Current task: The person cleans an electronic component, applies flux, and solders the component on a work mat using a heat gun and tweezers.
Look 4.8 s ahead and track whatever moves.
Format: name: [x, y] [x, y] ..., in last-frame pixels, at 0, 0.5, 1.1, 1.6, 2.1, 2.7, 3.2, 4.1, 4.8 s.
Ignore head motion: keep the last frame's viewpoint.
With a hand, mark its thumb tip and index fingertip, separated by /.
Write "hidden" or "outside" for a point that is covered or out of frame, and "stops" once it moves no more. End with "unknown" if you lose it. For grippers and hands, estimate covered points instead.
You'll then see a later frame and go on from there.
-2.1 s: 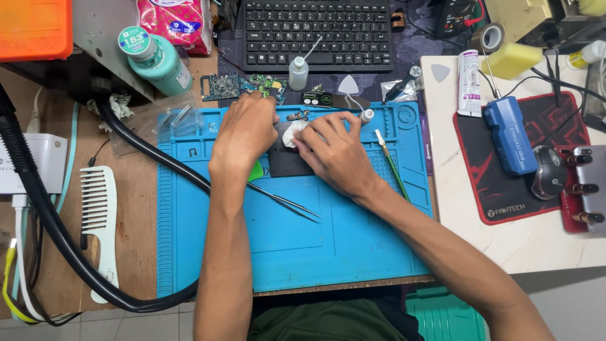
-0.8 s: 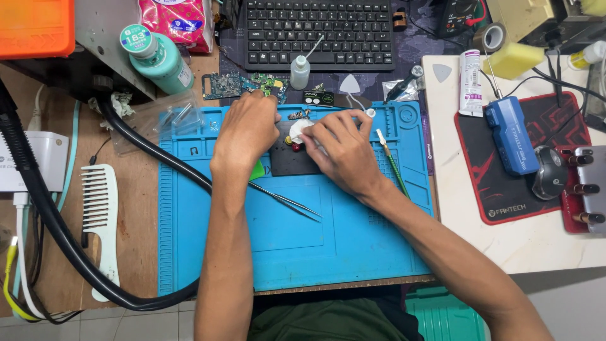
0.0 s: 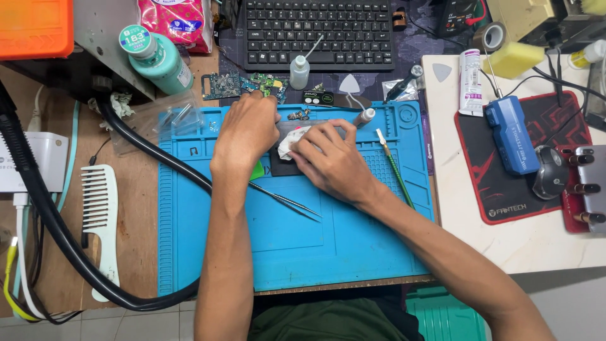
right hand: [295, 150]/[298, 152] [297, 146]/[300, 149] [299, 143]/[301, 144] [302, 137]/[304, 138] [300, 142]/[303, 143] [296, 148]/[299, 150] stops

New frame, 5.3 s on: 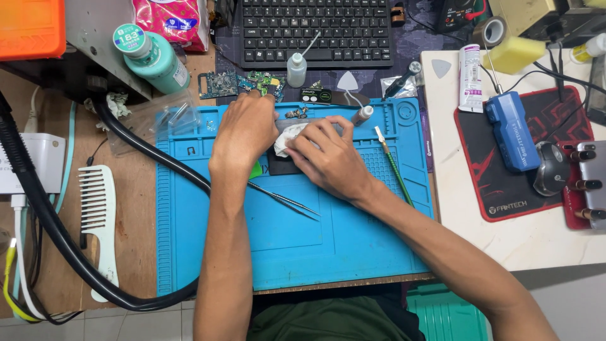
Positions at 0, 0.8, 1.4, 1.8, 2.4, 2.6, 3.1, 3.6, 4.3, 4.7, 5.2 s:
white tissue: [287, 138] [291, 133] [293, 130] [288, 139] [291, 133] [297, 123] [295, 126] [296, 129] [288, 138] [295, 131] [304, 129]
left hand: [274, 114]/[269, 105] [273, 114]/[270, 107] [273, 114]/[271, 107] [274, 114]/[270, 107] [273, 114]/[270, 107] [273, 115]/[270, 107] [273, 115]/[270, 107] [274, 115]/[270, 108] [273, 114]/[269, 107] [273, 115]/[269, 106] [299, 101]/[300, 102]
right hand: [291, 146]/[295, 149] [296, 140]/[298, 141] [298, 136]/[301, 137] [292, 146]/[295, 148] [295, 139]/[296, 140] [303, 127]/[303, 126] [301, 131]/[302, 131] [303, 133]/[305, 134] [291, 144]/[294, 146] [299, 137]/[302, 138] [313, 135]/[308, 127]

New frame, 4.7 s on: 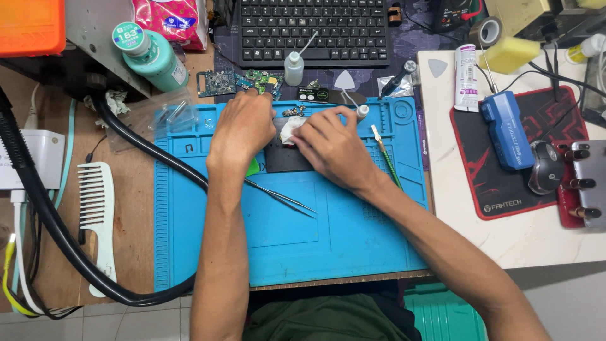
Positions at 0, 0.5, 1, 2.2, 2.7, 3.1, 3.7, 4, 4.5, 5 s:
white tissue: [292, 129] [300, 127] [316, 135] [253, 94] [239, 98] stops
left hand: [271, 113]/[266, 105] [296, 99]/[296, 99] [291, 135]/[302, 129] [229, 99]/[237, 92] [262, 129]/[289, 102] [273, 165]/[291, 128] [271, 169]/[292, 124] [263, 161]/[283, 113] [267, 158]/[293, 118] [270, 158]/[293, 129]
right hand: [296, 135]/[298, 135] [308, 132]/[304, 124] [370, 119]/[371, 103] [362, 116]/[376, 90] [306, 178]/[304, 127] [306, 175]/[301, 124] [307, 179]/[301, 131] [308, 174]/[309, 120] [304, 184]/[298, 132] [305, 179]/[301, 128]

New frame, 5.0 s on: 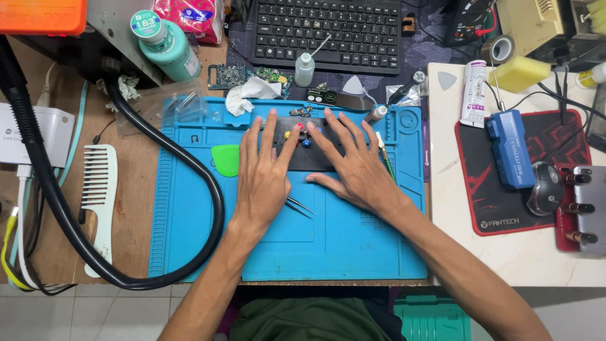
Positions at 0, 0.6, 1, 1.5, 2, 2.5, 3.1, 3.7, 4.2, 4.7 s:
small brown flux bottle with white tip: [376, 116] [376, 116] [376, 116] [376, 116] [376, 116] [376, 116] [377, 115] [366, 112] [349, 107] [341, 123]
left hand: [272, 155]/[298, 129] [273, 155]/[298, 123] [271, 155]/[298, 123] [272, 148]/[286, 117] [269, 150]/[277, 119] [269, 154]/[283, 122] [270, 102]/[286, 91] [288, 100]/[287, 102] [284, 97]/[284, 101] [285, 96]/[288, 98]
right hand: [305, 179]/[306, 128] [306, 177]/[304, 130] [305, 177]/[304, 123] [303, 173]/[302, 119] [302, 160]/[303, 112] [308, 166]/[304, 123] [367, 124]/[382, 104] [361, 116]/[372, 86] [345, 110]/[345, 93] [341, 126]/[338, 111]

